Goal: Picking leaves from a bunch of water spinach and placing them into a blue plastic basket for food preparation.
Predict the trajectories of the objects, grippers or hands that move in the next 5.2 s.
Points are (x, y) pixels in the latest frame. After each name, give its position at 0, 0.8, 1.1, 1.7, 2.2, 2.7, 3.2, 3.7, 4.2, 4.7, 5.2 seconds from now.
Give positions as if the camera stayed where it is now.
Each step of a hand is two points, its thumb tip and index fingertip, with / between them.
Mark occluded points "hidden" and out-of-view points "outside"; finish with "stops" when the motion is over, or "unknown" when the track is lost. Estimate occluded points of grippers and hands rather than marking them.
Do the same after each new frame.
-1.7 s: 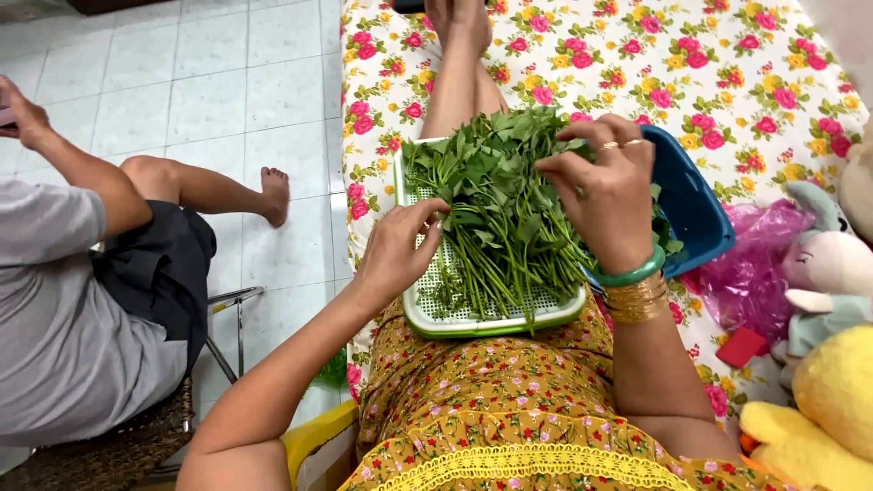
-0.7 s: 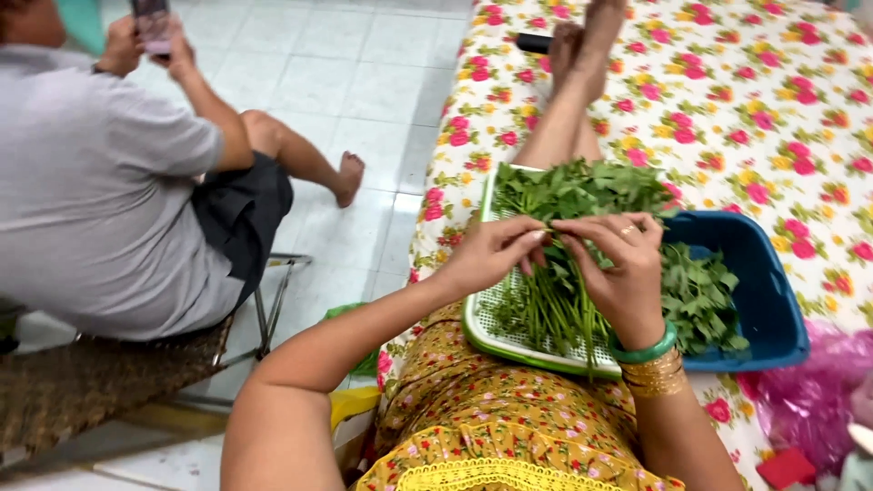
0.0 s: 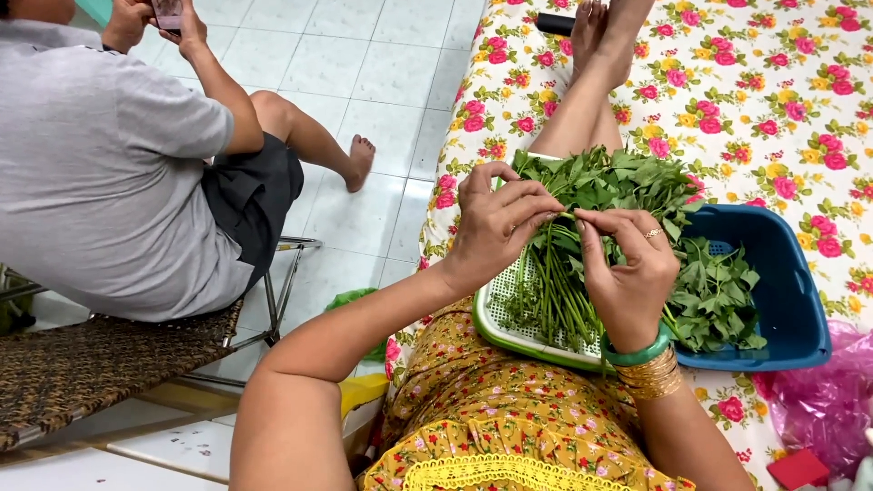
leafy water spinach stem: (563, 218) (557, 219) (553, 217) (561, 224) (558, 222) (559, 230) (556, 229) (563, 231) (585, 222) (689, 209) (568, 245)
left hand: (552, 207)/(558, 206) (546, 204)/(553, 205) (535, 208)/(544, 206) (546, 212)/(559, 209) (539, 210)/(557, 210) (550, 222)/(564, 216) (550, 224)/(559, 228) (549, 230)/(558, 235) (541, 241)/(549, 243) (522, 270)/(519, 274) (493, 262)/(532, 270)
right hand: (585, 216)/(579, 214) (562, 226)/(564, 217) (565, 219)/(561, 216) (573, 226)/(571, 220) (571, 221)/(568, 216) (580, 222)/(575, 216) (562, 229)/(564, 205) (583, 221)/(577, 208) (641, 210)/(642, 196) (770, 199)/(777, 188) (572, 244)/(572, 228)

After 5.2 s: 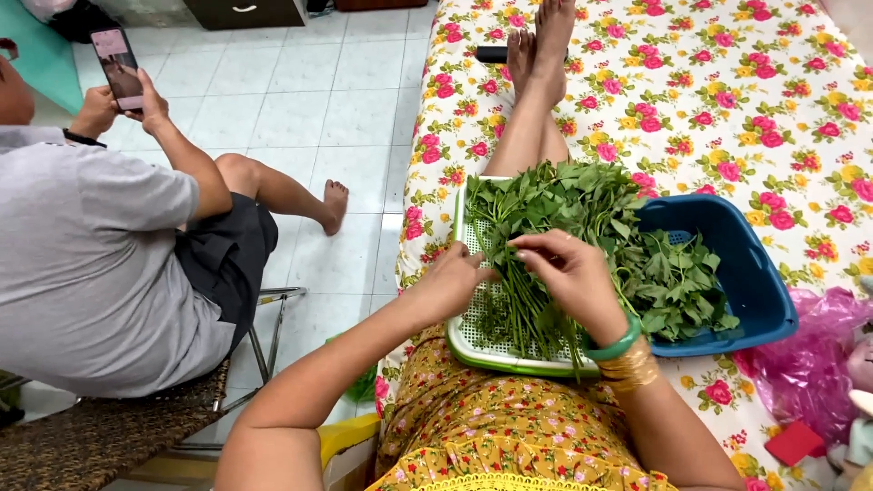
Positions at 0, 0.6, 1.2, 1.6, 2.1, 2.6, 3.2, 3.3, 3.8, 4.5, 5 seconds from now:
leafy water spinach stem: (516, 259) (500, 253) (500, 256) (500, 251) (497, 247) (507, 244) (532, 224) (541, 222) (611, 210) (577, 262) (520, 280)
left hand: (455, 285)/(495, 287) (495, 254)/(503, 242) (491, 258)/(499, 250) (494, 253)/(501, 242) (490, 244)/(501, 235) (503, 245)/(509, 235) (491, 242)/(498, 235) (488, 241)/(493, 236) (468, 236)/(471, 232) (463, 299)/(500, 284) (509, 280)/(516, 277)
right hand: (519, 258)/(516, 243) (513, 249)/(503, 247) (523, 253)/(507, 261) (518, 246)/(504, 250) (509, 246)/(497, 244) (513, 242)/(514, 236) (591, 197)/(581, 196) (606, 194)/(596, 194) (704, 183)/(690, 182) (604, 241)/(614, 190) (529, 283)/(513, 224)

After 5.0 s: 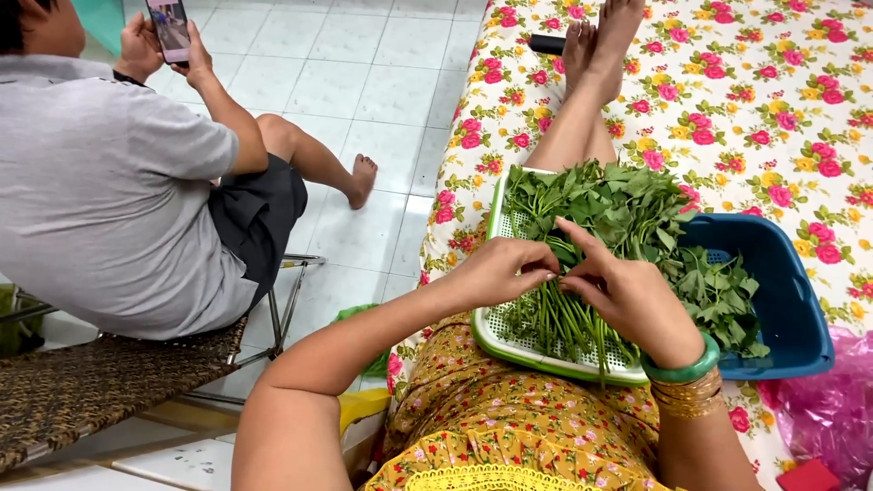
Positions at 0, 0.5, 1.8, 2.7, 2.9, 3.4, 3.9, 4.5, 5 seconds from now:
leafy water spinach stem: (559, 277) (554, 263) (552, 246) (584, 246) (594, 242) (644, 234) (563, 254) (555, 261) (554, 247)
left hand: (547, 275)/(554, 274) (544, 265)/(547, 267) (551, 235)/(547, 236) (559, 266)/(563, 269) (544, 279)/(545, 282) (529, 297)/(511, 309) (532, 280)/(532, 280) (547, 263)/(553, 259) (541, 249)/(541, 250)
right hand: (568, 281)/(560, 219) (566, 273)/(556, 230) (556, 241)/(552, 231) (620, 212)/(605, 208) (647, 205)/(630, 202) (696, 205)/(678, 196) (583, 258)/(592, 208) (564, 261)/(566, 229) (559, 257)/(560, 233)

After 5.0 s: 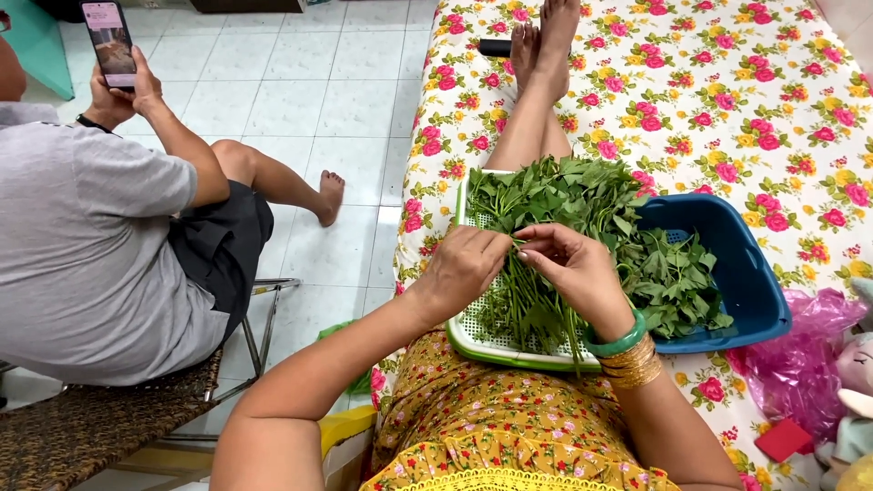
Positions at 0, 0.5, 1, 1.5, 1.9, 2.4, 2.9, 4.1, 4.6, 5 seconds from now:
leafy water spinach stem: (516, 245) (519, 247) (574, 249) (697, 263) hidden hidden hidden hidden hidden hidden
left hand: (503, 249)/(503, 250) (508, 253)/(502, 259) (498, 264)/(497, 269) (490, 267)/(477, 296) (486, 285)/(480, 294) (484, 284)/(481, 291) (485, 278)/(491, 265) (512, 246)/(524, 244) (505, 239)/(518, 229) (495, 239)/(516, 220)
right hand: (520, 255)/(518, 231) (529, 236)/(532, 214) (616, 205)/(623, 181) (748, 211)/(769, 197) (634, 217)/(640, 194) (525, 251)/(504, 260) (530, 237)/(519, 243) (532, 238)/(525, 237) (537, 232)/(532, 231) (540, 237)/(533, 235)

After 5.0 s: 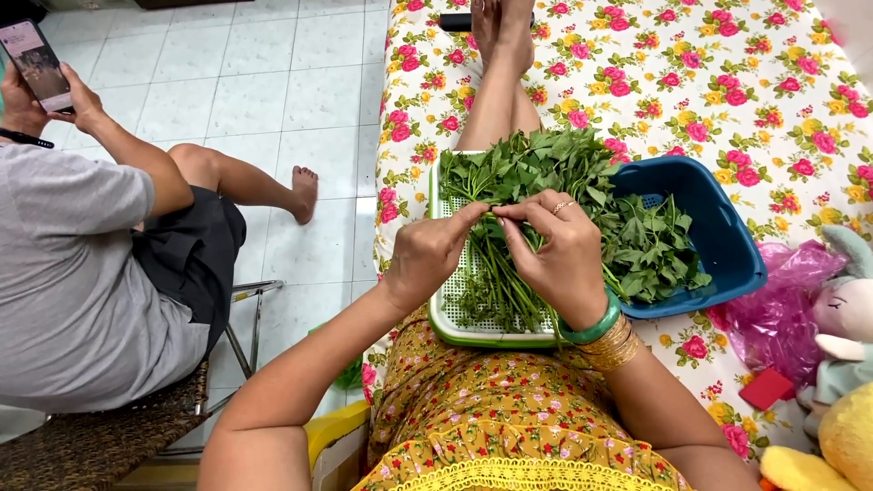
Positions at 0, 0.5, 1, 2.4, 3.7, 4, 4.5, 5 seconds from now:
left hand: (465, 223)/(484, 201) (460, 225)/(482, 200) (461, 225)/(476, 204) (475, 223)/(483, 210) (463, 224)/(481, 212) (469, 233)/(488, 221) (469, 229)/(485, 224) (479, 226)/(484, 208)
right hand: (508, 218)/(501, 216) (503, 217)/(494, 212) (494, 219)/(484, 215) (498, 215)/(495, 210) (490, 217)/(487, 217) (491, 222)/(486, 220) (491, 222)/(484, 217) (493, 212)/(487, 208)

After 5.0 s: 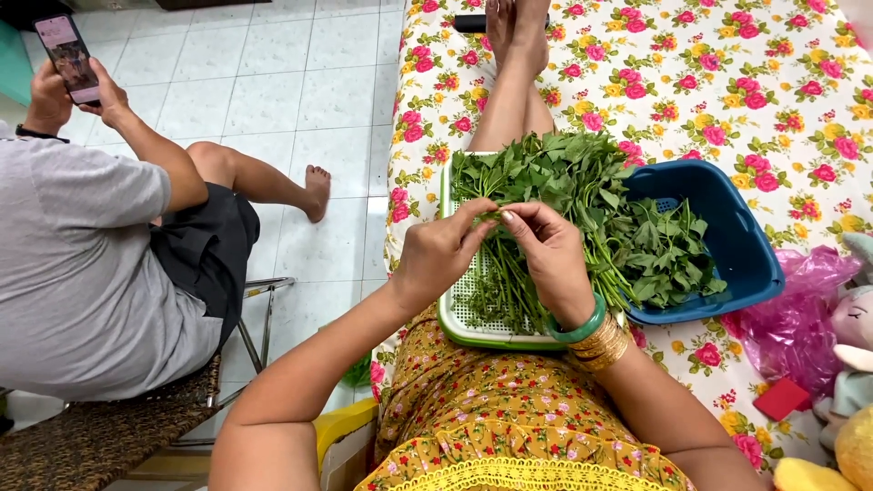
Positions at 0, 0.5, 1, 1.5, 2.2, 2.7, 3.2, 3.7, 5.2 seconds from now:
leafy water spinach stem: (495, 218) (498, 224) (486, 224) (492, 228) (492, 219) (487, 221) (495, 223) (513, 224) (586, 198)
left hand: (489, 227)/(495, 209) (465, 229)/(497, 212) (473, 224)/(492, 216) (479, 226)/(498, 214) (480, 218)/(488, 212) (480, 224)/(488, 220) (487, 231)/(494, 226) (488, 245)/(495, 242) (459, 257)/(470, 253)
right hand: (503, 213)/(497, 209) (499, 225)/(496, 223) (498, 222)/(499, 223) (503, 222)/(500, 222) (499, 225)/(500, 201) (496, 223)/(491, 208) (503, 217)/(497, 209) (539, 202)/(528, 198) (632, 172)/(623, 166)

